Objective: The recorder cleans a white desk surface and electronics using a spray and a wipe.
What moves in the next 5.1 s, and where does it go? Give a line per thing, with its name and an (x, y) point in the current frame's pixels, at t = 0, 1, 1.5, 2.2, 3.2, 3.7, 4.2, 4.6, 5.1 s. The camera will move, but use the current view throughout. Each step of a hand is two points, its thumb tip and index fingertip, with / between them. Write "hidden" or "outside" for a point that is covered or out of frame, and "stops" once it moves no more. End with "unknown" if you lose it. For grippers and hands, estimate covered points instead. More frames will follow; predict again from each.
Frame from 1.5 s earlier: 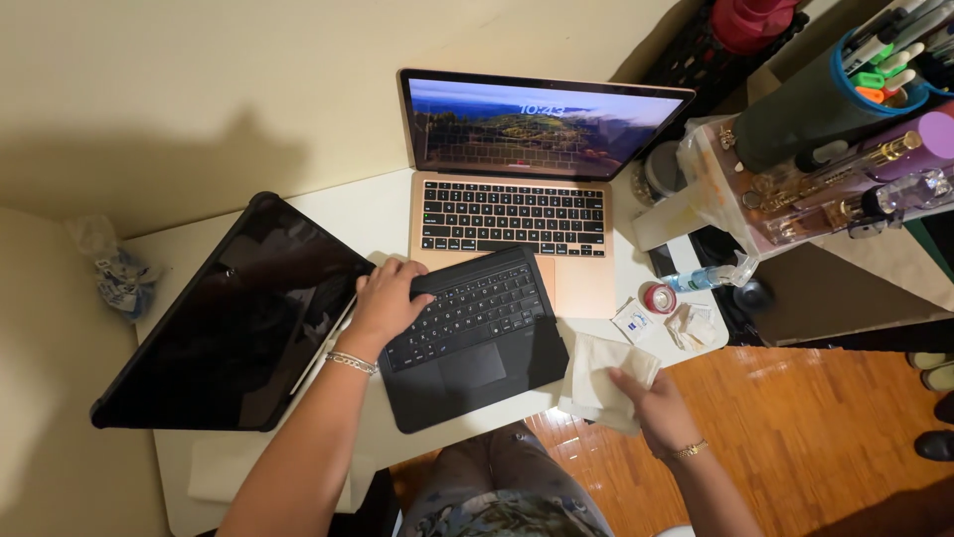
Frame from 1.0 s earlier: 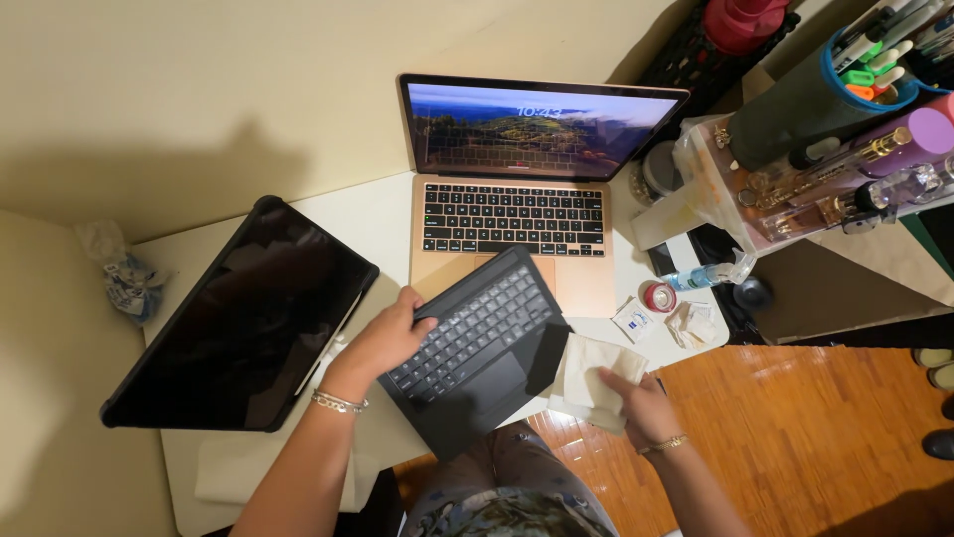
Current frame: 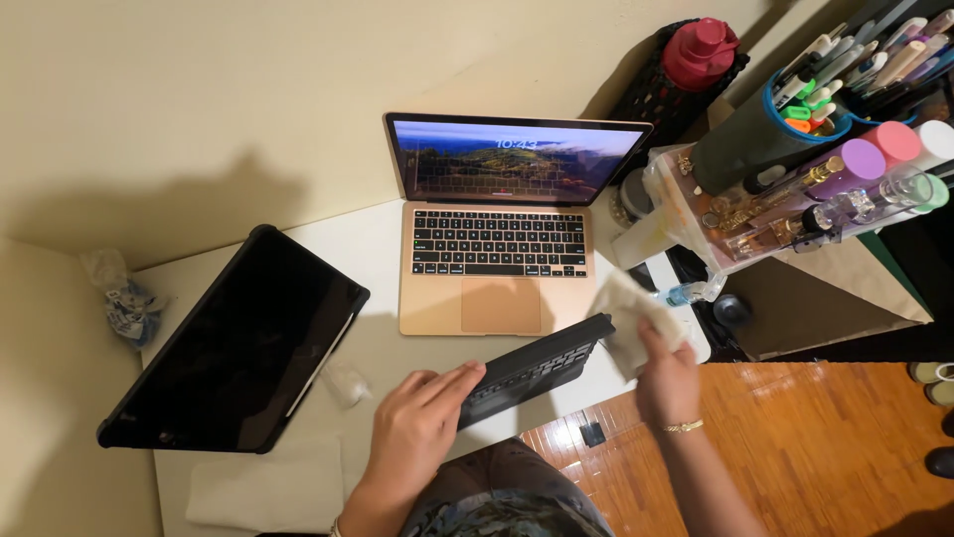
black tablet keyboard with trackpad: (525, 373) (553, 333) (485, 372) (533, 342) (465, 379) (467, 387) (461, 361) (481, 357) (466, 358)
white cleaning wipe: (632, 318) (496, 380) (538, 333) (455, 404) (533, 286) (542, 293) (535, 301) (467, 340) (524, 314)
left hand: (455, 398)/(480, 364) (436, 392)/(431, 380) (451, 387)/(424, 374) (442, 387)/(430, 363) (391, 350)/(432, 353) (383, 348)/(430, 352) (390, 315)/(397, 319) (400, 320)/(396, 327) (399, 317)/(393, 333)
right hand: (647, 320)/(642, 304) (503, 433)/(477, 365) (538, 393)/(516, 335) (463, 457)/(433, 403) (515, 345)/(491, 293) (531, 336)/(520, 295) (541, 326)/(541, 289) (439, 384)/(444, 331) (495, 352)/(495, 315)

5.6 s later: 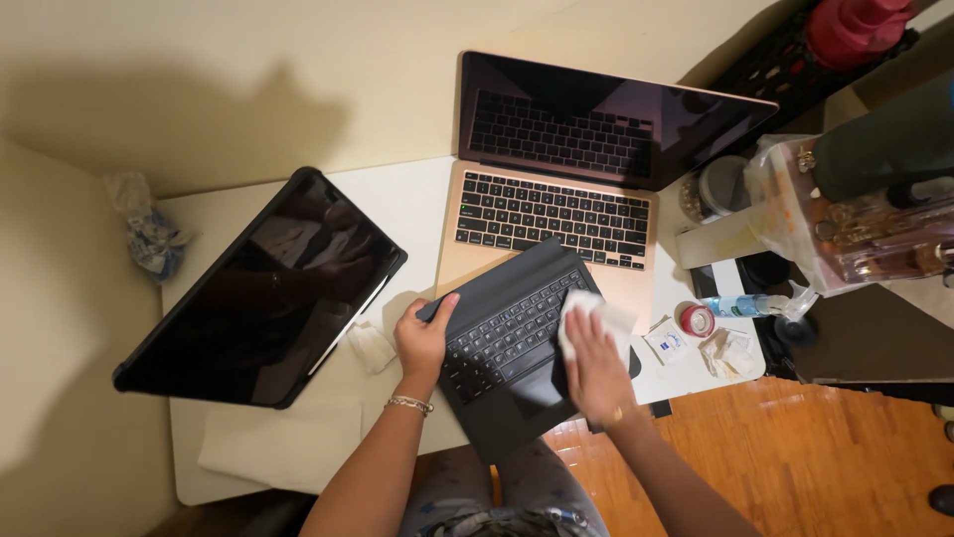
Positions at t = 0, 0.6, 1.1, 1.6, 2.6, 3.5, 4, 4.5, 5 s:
white cleaning wipe: (596, 325) (511, 364) (478, 369) (609, 338) (537, 368) (546, 369) (536, 393) (545, 390) (564, 386)
left hand: (450, 297)/(439, 314) (452, 297)/(441, 309) (452, 300)/(443, 309) (453, 301)/(444, 312) (451, 303)/(437, 305) (528, 358)/(508, 345) (520, 378)/(530, 361) (530, 388)/(530, 375) (542, 379)/(541, 365)
right hand: (560, 362)/(559, 319) (503, 406)/(479, 362) (473, 419)/(445, 374) (568, 381)/(564, 336) (571, 361)/(546, 354) (579, 359)/(541, 348) (611, 364)/(551, 360) (585, 383)/(569, 376) (604, 386)/(595, 366)

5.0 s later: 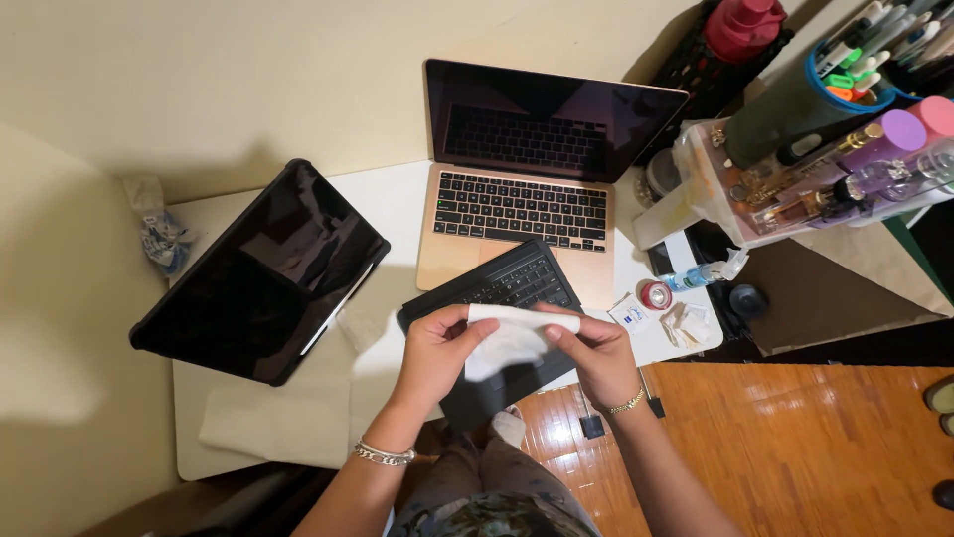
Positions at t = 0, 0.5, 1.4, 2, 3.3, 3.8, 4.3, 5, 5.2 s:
white cleaning wipe: (516, 337) (533, 338) (534, 356) (536, 364) (471, 358) (463, 364) (474, 359) (558, 319) (573, 313)
left hand: (494, 329)/(494, 319) (512, 343)/(506, 317) (509, 356)/(504, 344) (473, 378)/(470, 358) (442, 411)/(405, 328) stops
right hand: (552, 335)/(545, 320) (551, 334)/(568, 303) (556, 365)/(553, 340) (535, 366)/(531, 339) (498, 377)/(469, 361) (487, 384)/(461, 365) (489, 375)/(464, 362) (575, 336)/(552, 313) (581, 334)/(557, 314)

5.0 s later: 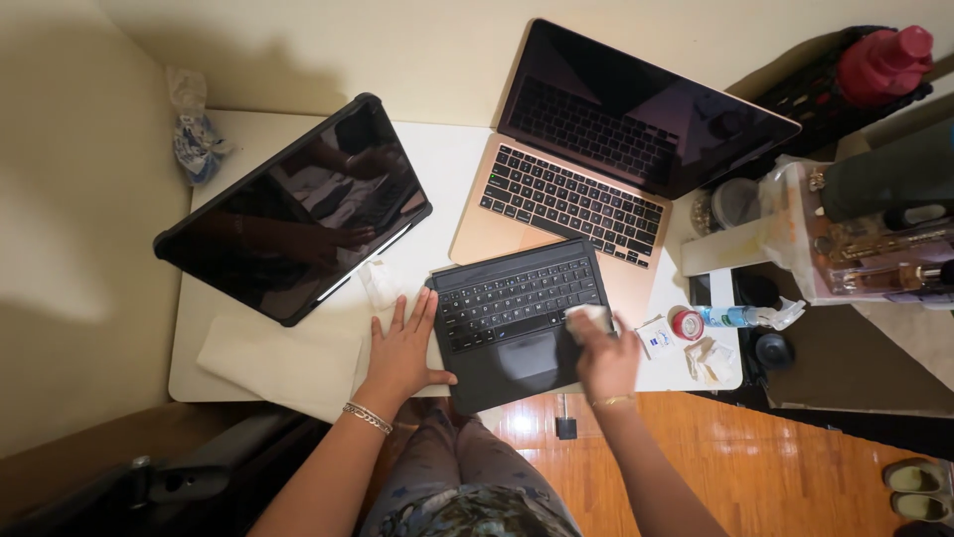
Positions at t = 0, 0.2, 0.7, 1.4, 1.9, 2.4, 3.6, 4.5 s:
white cleaning wipe: (589, 318) (605, 315) (598, 305) (620, 298) (608, 291) (614, 295) (537, 304) (521, 267)
right hand: (602, 339)/(584, 311) (608, 338)/(589, 312) (607, 325)/(592, 297) (633, 318)/(624, 291) (609, 312)/(588, 285) (628, 299)/(619, 286) (529, 328)/(522, 306) (526, 295)/(503, 267)

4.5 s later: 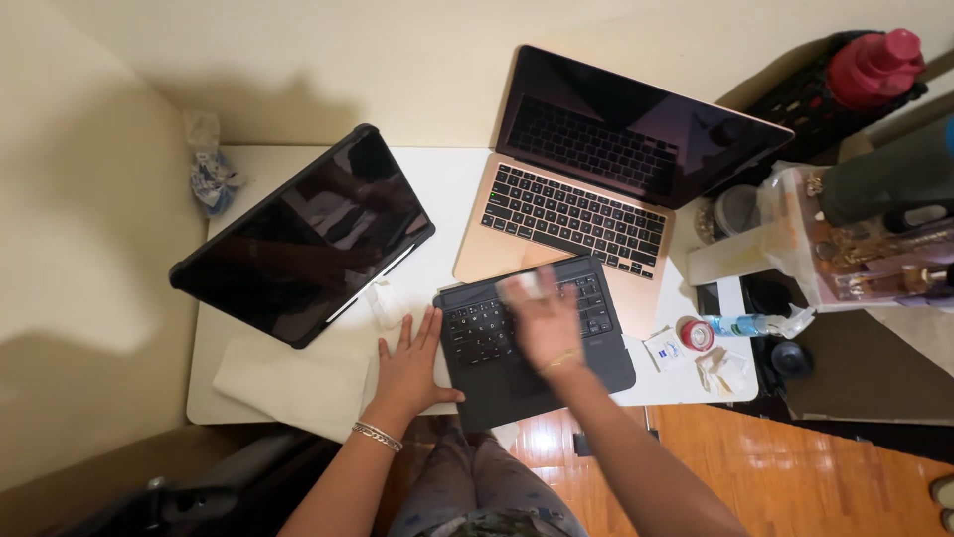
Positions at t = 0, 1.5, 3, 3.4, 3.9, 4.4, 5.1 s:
white cleaning wipe: (520, 288) (514, 290) (596, 366) (603, 353) (529, 379) (529, 379) (521, 402)
left hand: (460, 404)/(433, 310) (446, 319)/(443, 295) (451, 312)/(443, 297) (451, 312)/(450, 288) stops
right hand: (526, 315)/(503, 288) (506, 314)/(498, 282) (587, 395)/(573, 362) (582, 382)/(572, 350) (532, 402)/(523, 369) (535, 404)/(515, 375) (516, 430)/(506, 395)

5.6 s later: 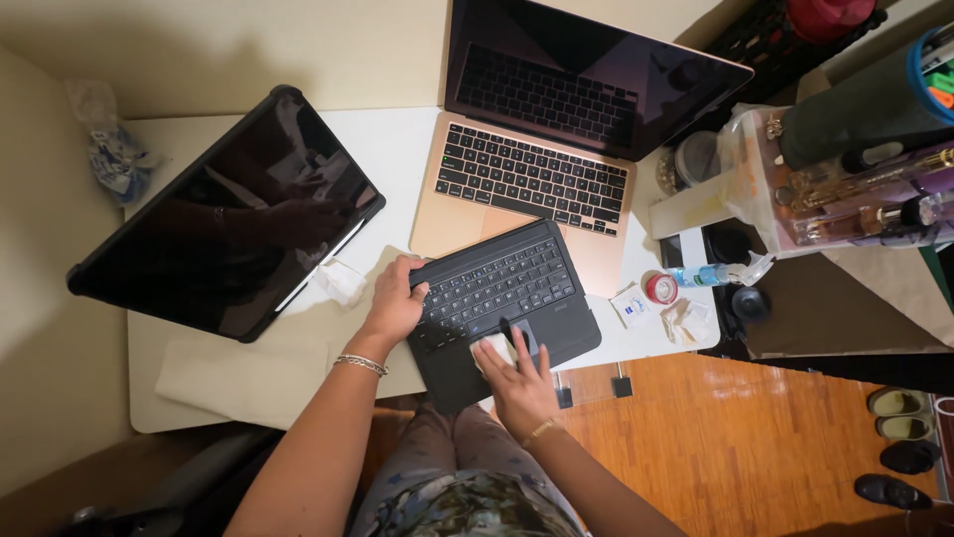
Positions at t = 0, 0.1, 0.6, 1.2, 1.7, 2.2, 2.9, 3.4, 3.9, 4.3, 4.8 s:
white cleaning wipe: (492, 351) (495, 354) (542, 323) (507, 371) (599, 320) (577, 308) (637, 317) (626, 339) (651, 332) (656, 356) (609, 302)
small blue spray bottle: (714, 274) (714, 274) (714, 274) (714, 274) (714, 274) (714, 274) (714, 274) (731, 275) (787, 367) (723, 369) (675, 388)
left hand: (424, 287)/(418, 266) (424, 287)/(419, 266) (423, 288)/(416, 266) (423, 287)/(417, 265) (422, 288)/(418, 266) (430, 289)/(422, 265) (618, 333)/(634, 284) (606, 345)/(640, 312) (621, 348)/(633, 330) (654, 373)/(667, 365) (593, 283)/(612, 271)
right hand: (498, 387)/(480, 355) (498, 383)/(482, 352) (528, 356)/(512, 327) (524, 393)/(505, 364) (577, 354)/(572, 326) (590, 310)/(578, 292) (717, 303)/(739, 297) (722, 273)/(760, 252) (805, 331)/(791, 307) (677, 355)/(675, 329) (636, 394)/(636, 361)

